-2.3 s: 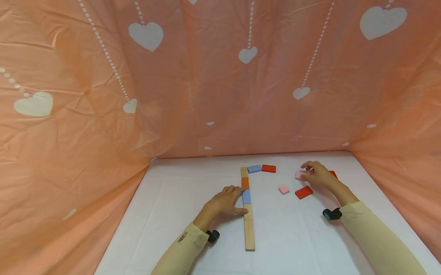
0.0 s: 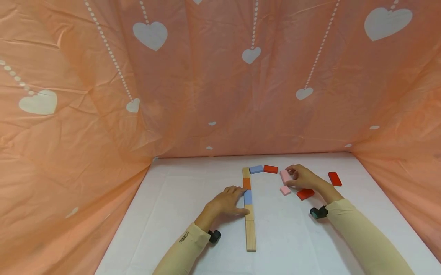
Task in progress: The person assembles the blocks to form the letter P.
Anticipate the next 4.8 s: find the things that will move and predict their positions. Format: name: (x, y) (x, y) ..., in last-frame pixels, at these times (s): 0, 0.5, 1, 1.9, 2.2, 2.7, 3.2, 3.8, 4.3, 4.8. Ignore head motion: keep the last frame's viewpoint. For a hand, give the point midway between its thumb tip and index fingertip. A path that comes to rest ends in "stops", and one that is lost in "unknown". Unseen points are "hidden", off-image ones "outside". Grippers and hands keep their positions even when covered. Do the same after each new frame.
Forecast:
small pink square block: (285, 190) (285, 190) (285, 190) (285, 190) (285, 190) (285, 190) (281, 189) (268, 189) (259, 189) (255, 190)
right hand: (283, 178) (280, 179) (280, 178) (284, 183) (283, 190) (283, 194) (279, 192) (267, 190) (258, 190) (254, 191)

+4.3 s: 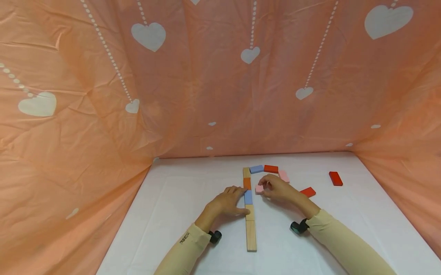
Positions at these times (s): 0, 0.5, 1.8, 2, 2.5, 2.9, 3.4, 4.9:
red rectangular block: (308, 192) (308, 192) (308, 192) (308, 192) (308, 192) (307, 193) (306, 193) (272, 190)
right hand: (258, 190) (254, 191) (264, 190) (273, 189) (294, 189) (301, 194) (302, 194) (269, 191)

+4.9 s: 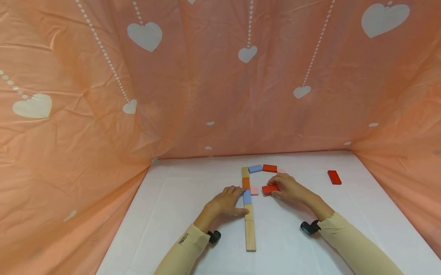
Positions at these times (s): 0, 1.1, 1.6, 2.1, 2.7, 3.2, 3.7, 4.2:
right hand: (268, 191) (263, 191) (262, 191) (274, 184) (302, 177) (321, 173) (331, 175) (334, 178)

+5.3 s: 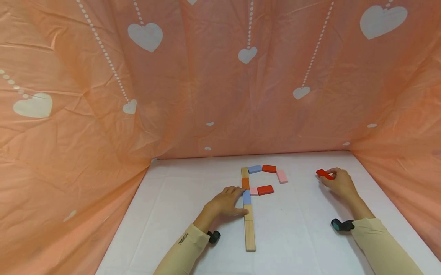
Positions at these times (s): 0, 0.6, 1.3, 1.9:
red rectangular block: (325, 175) (308, 177) (290, 184) hidden
right hand: (323, 177) (303, 179) (285, 186) unknown

